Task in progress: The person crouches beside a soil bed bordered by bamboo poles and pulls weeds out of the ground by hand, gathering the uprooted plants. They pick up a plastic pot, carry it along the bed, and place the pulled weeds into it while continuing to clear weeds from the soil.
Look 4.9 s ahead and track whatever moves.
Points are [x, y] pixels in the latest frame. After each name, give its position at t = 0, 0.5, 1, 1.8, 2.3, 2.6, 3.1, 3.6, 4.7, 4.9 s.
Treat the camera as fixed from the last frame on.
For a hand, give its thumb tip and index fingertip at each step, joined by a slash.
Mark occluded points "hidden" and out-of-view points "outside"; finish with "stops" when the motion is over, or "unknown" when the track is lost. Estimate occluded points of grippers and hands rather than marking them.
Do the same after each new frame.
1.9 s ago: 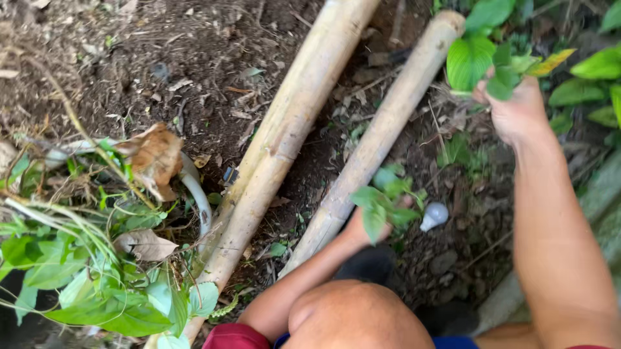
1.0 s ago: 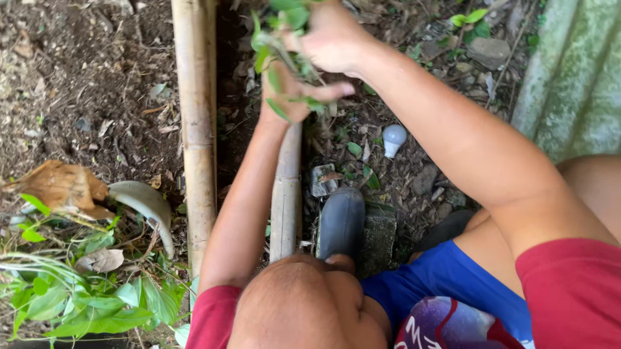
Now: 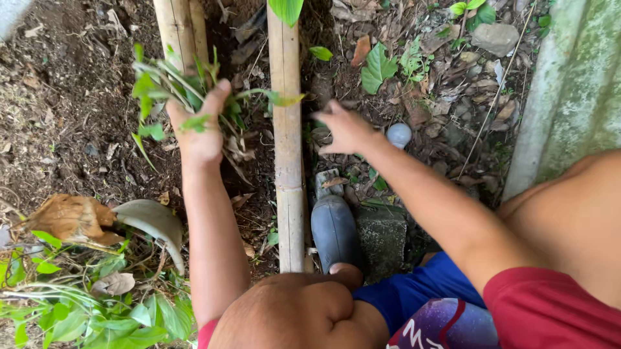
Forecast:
bunch of small-leaved weeds: [189, 97] [220, 131] [273, 100] [259, 100] [183, 125] [137, 166] [95, 262] [92, 259] [65, 272] [65, 272]
left hand: [223, 82]/[191, 68] [252, 136]/[237, 129] [262, 108]/[261, 82] [266, 111]/[257, 108] [209, 123]/[192, 111] [159, 152]/[120, 144] [110, 269]/[80, 272] [141, 260]/[99, 263] [254, 140]/[245, 123] [337, 83]/[329, 67]
right hand: [323, 148]/[314, 114] [336, 90]/[337, 95] [292, 106]/[291, 81] [320, 92]/[319, 85] [213, 75]/[206, 61] [129, 111]/[119, 96] [129, 244]/[114, 236] [140, 237]/[138, 232] [330, 89]/[330, 77] [363, 96]/[364, 88]

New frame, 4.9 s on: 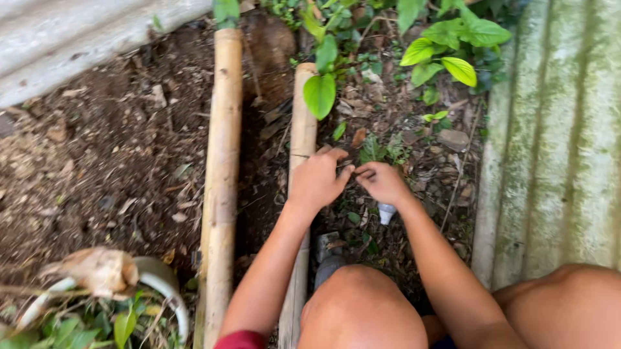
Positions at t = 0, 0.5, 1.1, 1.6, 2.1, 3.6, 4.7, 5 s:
weed bunch with a broad oval leaf: [319, 92] [319, 92] [319, 92] [319, 92] [351, 67] [444, 107] [417, 108] [385, 78]
left hand: [352, 169]/[345, 156] [356, 157]/[352, 142] [318, 179]/[317, 166] [312, 185]/[312, 175] [316, 194]/[319, 185] [327, 195]/[332, 189] [353, 198]/[357, 191] [348, 202]/[352, 197]
right hand: [359, 178]/[358, 171] [361, 135]/[365, 120] [344, 86]/[348, 81] [315, 96]/[323, 86] [327, 72]/[319, 83] [431, 131]/[434, 130] [413, 150]/[418, 137] [413, 83]/[407, 74]

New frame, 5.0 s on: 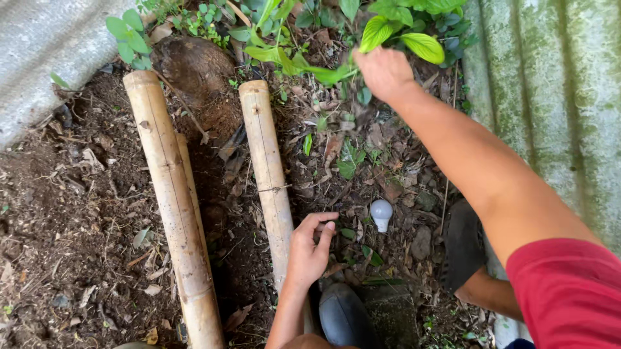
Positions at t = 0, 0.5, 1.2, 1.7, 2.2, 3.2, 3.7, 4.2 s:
weed bunch with a broad oval leaf: [340, 72] [356, 80] [61, 254] outside outside stops
left hand: [332, 224]/[335, 215] [321, 231]/[325, 222] outside outside unknown
right hand: [374, 66]/[365, 57] [385, 92]/[378, 84] [146, 237]/[100, 224] outside [252, 178]/[244, 176] [255, 113]/[248, 118] unknown

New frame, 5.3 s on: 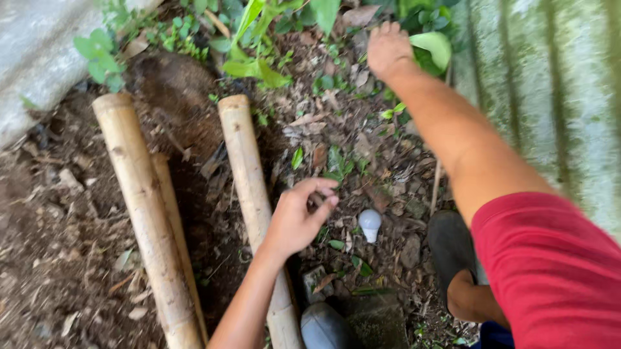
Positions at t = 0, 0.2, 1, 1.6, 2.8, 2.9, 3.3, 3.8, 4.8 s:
bunch of long-stemmed leafy weeds and vines: [425, 41] [415, 36] [440, 110] [414, 22] hidden hidden outside [441, 182] [348, 222]
left hand: [334, 199]/[334, 183] [345, 179]/[347, 164] [318, 206]/[319, 195] [335, 219]/[336, 208] [307, 217]/[310, 210] [307, 216]/[311, 210] [323, 218]/[327, 212] [310, 192]/[278, 171] [276, 203]/[287, 195]
right hand: [374, 42]/[380, 31] [363, 45]/[365, 32] [387, 121]/[387, 116] [372, 26]/[381, 27] unknown

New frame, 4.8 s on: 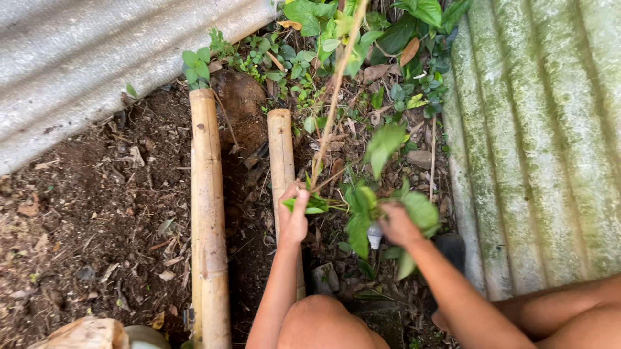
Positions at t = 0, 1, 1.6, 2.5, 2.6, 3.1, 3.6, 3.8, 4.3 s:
bunch of long-stemmed leafy weeds and vines: [364, 206] [300, 140] [421, 169] [471, 39] outside outside [530, 48] [461, 94] [358, 219]
left hand: [307, 190]/[314, 189] [187, 203]/[211, 233] [337, 131]/[341, 154] [420, 18]/outside [466, 48]/outside [427, 192]/[422, 200] outside [379, 112]/[370, 97] [360, 134]/[332, 124]
right hand: [377, 220]/[372, 210] [304, 163]/[318, 165] [404, 180]/[416, 194] outside outside unknown

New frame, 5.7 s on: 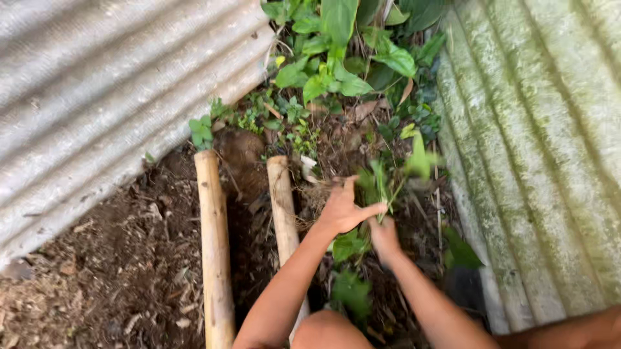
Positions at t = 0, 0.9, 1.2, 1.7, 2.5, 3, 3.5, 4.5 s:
bunch of long-stemmed leafy weeds and vines: [374, 208] [319, 221] [295, 209] outside outside outside stops
left hand: [391, 215]/[358, 177] [341, 241]/[297, 213] [295, 229]/[287, 209] outside outside outside [243, 239]/[186, 223] [273, 252]/[271, 245]
right hand: [365, 214]/[367, 218] [324, 241]/[325, 233] [316, 215]/[313, 208] [141, 300]/[90, 226] outside [233, 291]/[227, 286] [289, 179]/[288, 173] [233, 127]/[234, 111]

